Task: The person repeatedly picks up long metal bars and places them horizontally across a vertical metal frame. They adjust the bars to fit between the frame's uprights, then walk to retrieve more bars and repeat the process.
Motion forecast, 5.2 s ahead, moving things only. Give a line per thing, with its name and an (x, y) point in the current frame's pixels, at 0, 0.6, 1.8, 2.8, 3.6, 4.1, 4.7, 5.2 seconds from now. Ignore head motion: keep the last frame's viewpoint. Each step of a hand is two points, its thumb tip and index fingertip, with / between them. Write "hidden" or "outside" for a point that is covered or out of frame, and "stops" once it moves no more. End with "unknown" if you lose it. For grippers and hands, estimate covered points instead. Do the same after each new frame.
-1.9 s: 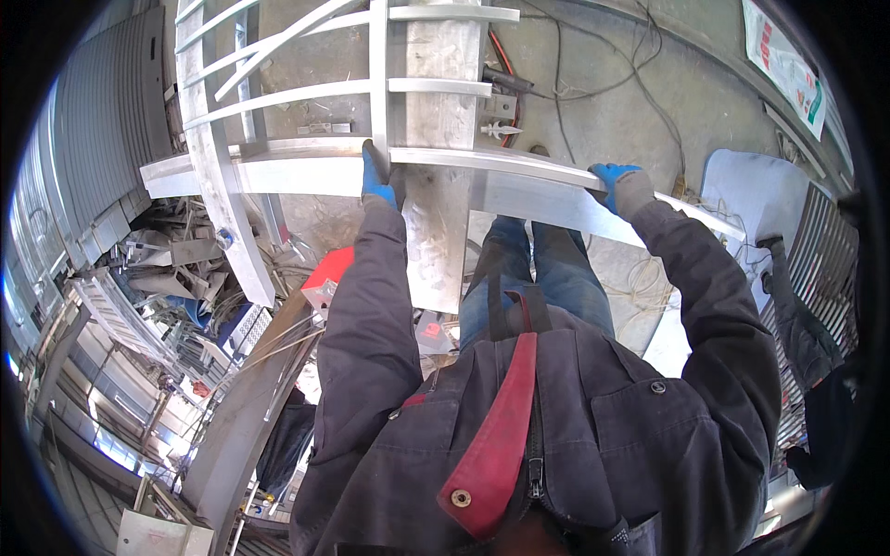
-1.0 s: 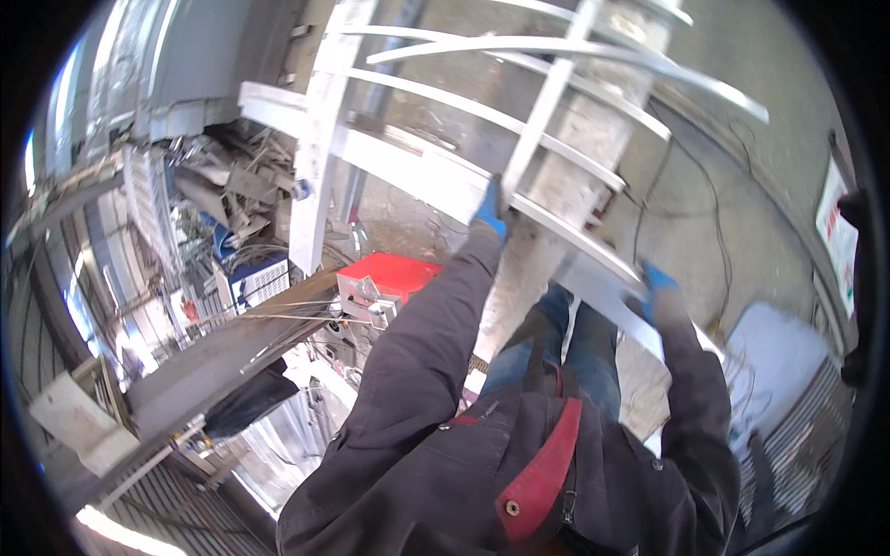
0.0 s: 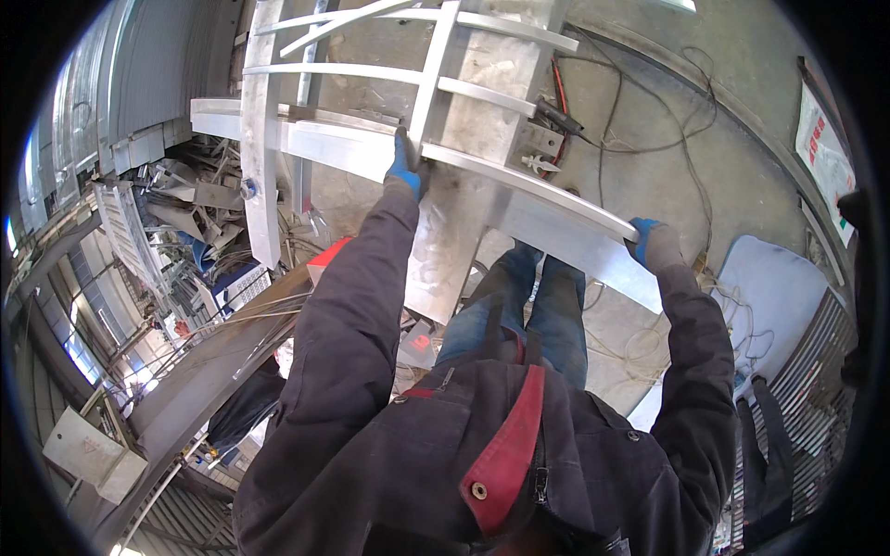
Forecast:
square aluminum bar: (462, 160) (437, 153) (384, 128) stops
square aluminum bar: (364, 13) (364, 13) (364, 13) (417, 35) (551, 312) (560, 306) (556, 295) (556, 305)
left hand: (423, 165)/(397, 129) (419, 147)/(405, 137) (425, 168)/(400, 134) (388, 228)/(375, 209) (512, 258)/(531, 255) (497, 249)/(516, 243) (402, 217)/(378, 197) (412, 213)/(406, 202)
right hand: (630, 237)/(632, 231) (602, 235)/(606, 226) (525, 193)/(538, 182) (551, 36)/(549, 11) (656, 363)/(660, 341) (643, 355)/(651, 329) (588, 321)/(598, 300) (583, 331)/(593, 307)

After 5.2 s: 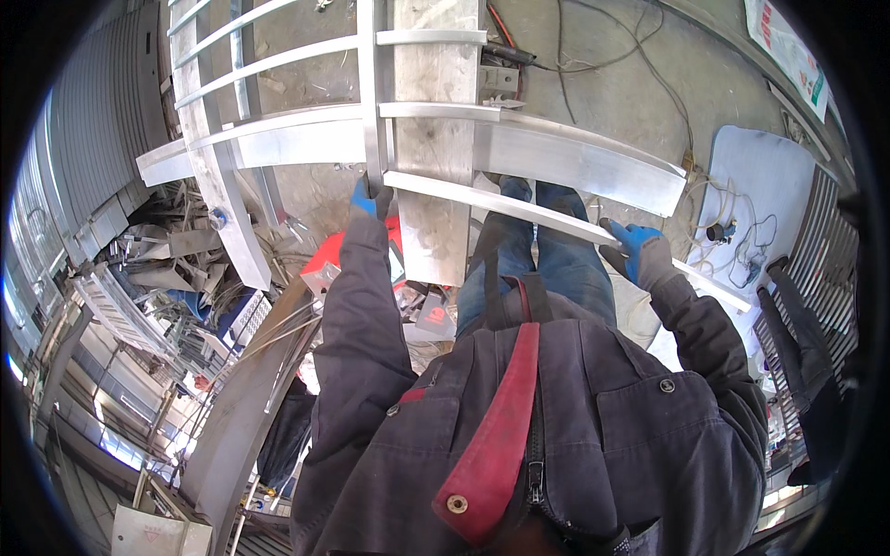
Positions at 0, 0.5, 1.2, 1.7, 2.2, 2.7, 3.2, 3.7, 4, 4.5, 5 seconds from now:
square aluminum bar: (576, 227) (579, 230) (576, 231) (573, 211) (566, 206) (489, 191) (420, 182) (327, 183) (337, 184) (319, 187) (294, 196)
left hand: (390, 183)/(380, 175) (390, 183)/(381, 176) (390, 188)/(376, 170) (389, 189)/(369, 167) (392, 193)/(363, 168) (392, 189)/(366, 162) (399, 194)/(376, 163) (398, 190)/(374, 159) (399, 197)/(379, 163) (398, 194)/(376, 166) (399, 197)/(383, 162)
right hand: (605, 250)/(607, 223) (605, 251)/(609, 227) (602, 257)/(602, 225) (595, 230)/(592, 209) (599, 220)/(591, 210) (530, 213)/(529, 190) (609, 221)/(611, 210) (500, 193)/(507, 173) (535, 191)/(540, 182) (498, 194)/(507, 179) (491, 197)/(502, 172)

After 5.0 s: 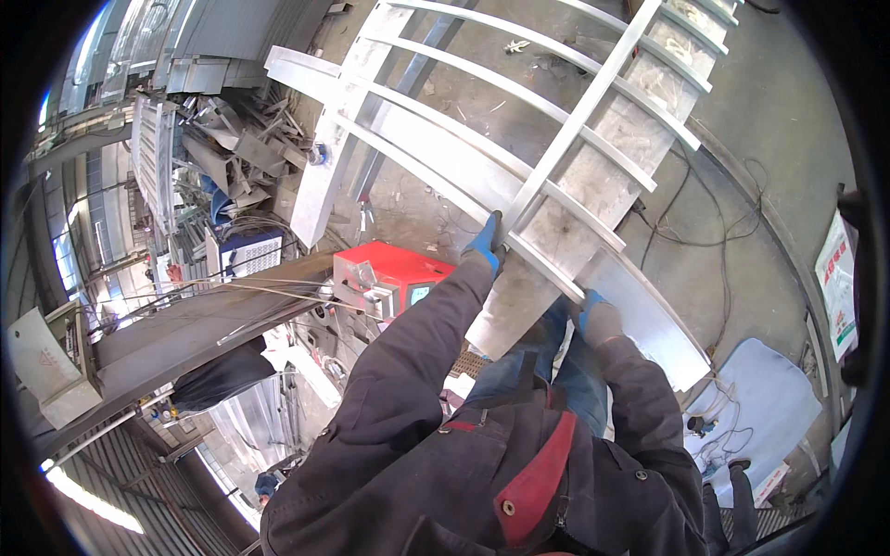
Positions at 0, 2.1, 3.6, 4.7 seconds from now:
square aluminum bar: (464, 202) (589, 329) hidden hidden
left hand: (493, 257)/(500, 219) (739, 412)/(766, 386) unknown
right hand: (571, 305)/(587, 291) (732, 467)/(735, 457) unknown

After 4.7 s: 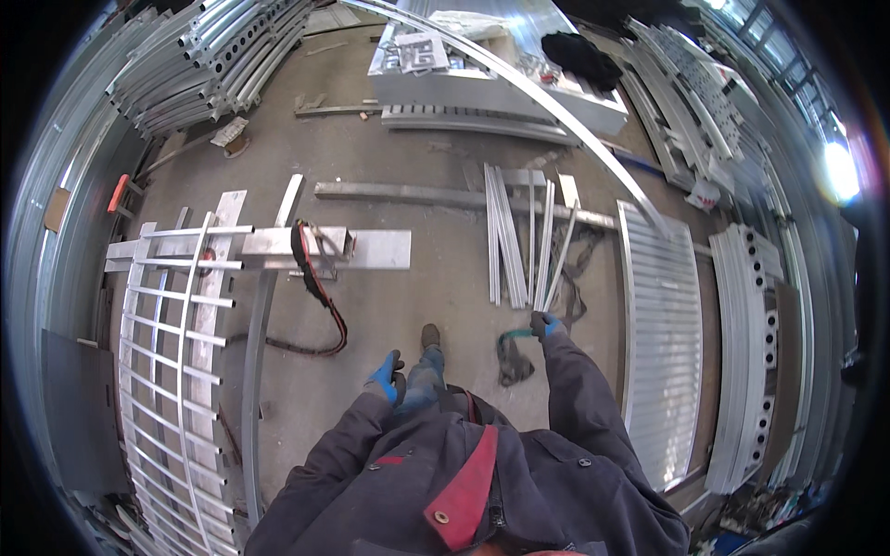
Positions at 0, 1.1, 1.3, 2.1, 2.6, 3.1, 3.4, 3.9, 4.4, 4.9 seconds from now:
left hand: (400, 374)/(399, 355) (373, 130)/(372, 131) (336, 125)/(325, 117) (244, 115)/(240, 119) (187, 138)/(186, 146) (143, 166)/(143, 177) (124, 190)/(127, 198) (99, 232)/(101, 240) (100, 256)/(105, 262) (90, 291)/(95, 295)
right hand: (531, 317)/(530, 320) (425, 105)/(427, 108) (383, 95)/(387, 99) (269, 72)/(271, 74) (232, 114)/(236, 117) (176, 142)/(181, 140) (129, 183)/(133, 183) (118, 199)/(121, 198) (80, 270)/(83, 270) (83, 286)/(85, 287)

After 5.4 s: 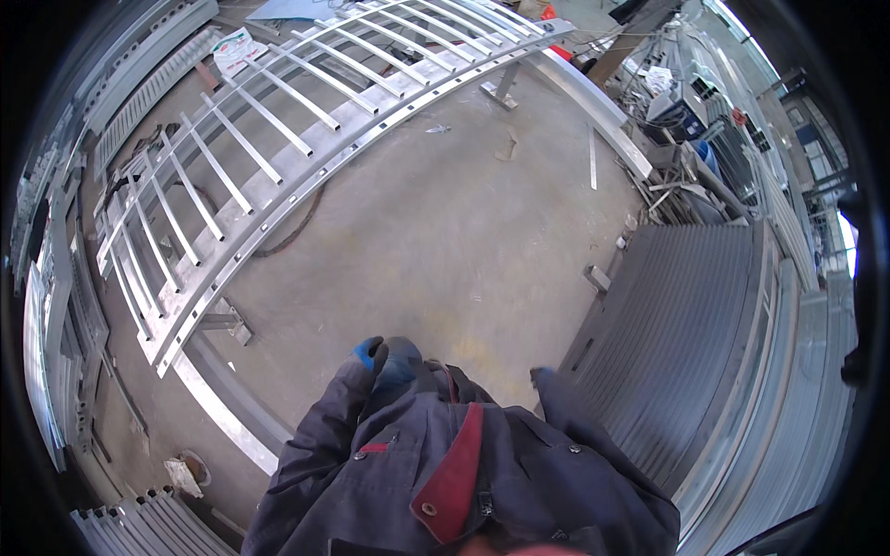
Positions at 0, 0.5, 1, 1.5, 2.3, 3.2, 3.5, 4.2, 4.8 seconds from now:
long aluminum rail with square holes: (334, 163) (334, 163) (334, 163) (334, 163) (334, 163) (446, 129) (451, 131) (449, 114) (422, 161)
left hand: (386, 347)/(381, 339) (387, 182)/(373, 183) (385, 124)/(359, 117) (374, 127)/(355, 125) (401, 105)/(391, 95) (394, 119)/(380, 113) (388, 135)/(374, 132) (382, 183)/(366, 193) (357, 162)/(358, 178)
right hand: (526, 372)/(528, 374) (479, 218)/(482, 220) (434, 96)/(439, 85) (425, 95)/(419, 90) (444, 79)/(446, 74) (490, 62)/(498, 65) (500, 59)/(509, 61) (526, 58)/(534, 64) (500, 80)/(494, 86)

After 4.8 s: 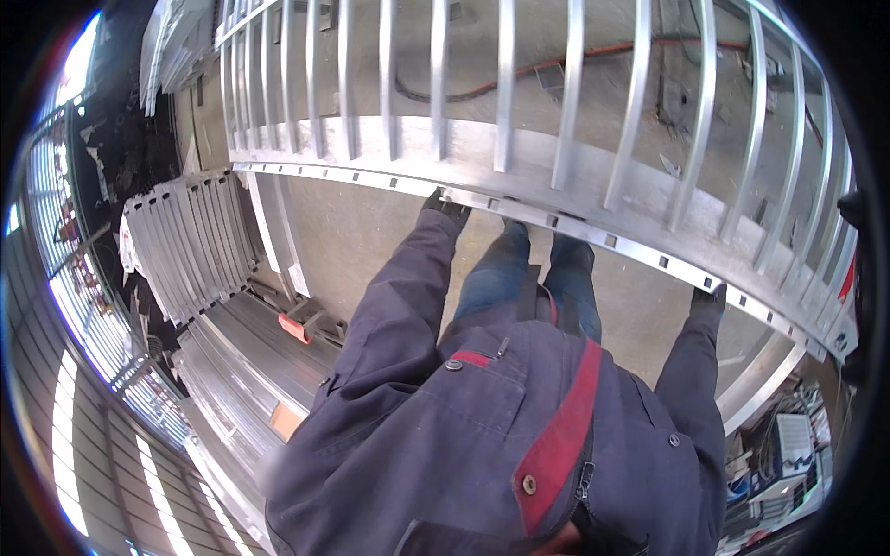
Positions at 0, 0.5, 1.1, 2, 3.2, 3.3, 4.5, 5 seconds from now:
long aluminum rail with square holes: (549, 220) (523, 194) (522, 193) (545, 199) (601, 212) (585, 206) (590, 194) (561, 193)
left hand: (455, 181)/(452, 186) (459, 175)/(461, 180) (460, 173)/(464, 178) (451, 168)/(460, 179) (420, 158)/(424, 149) (425, 162)/(429, 159) (474, 168)/(474, 177) (492, 172)/(496, 183)
right hand: (725, 286)/(720, 271) (757, 278)/(751, 269) (749, 270)/(743, 265) (743, 272)/(731, 270) (730, 253)/(723, 269) (729, 252)/(721, 267) (631, 254)/(639, 249) (642, 245)/(647, 244)

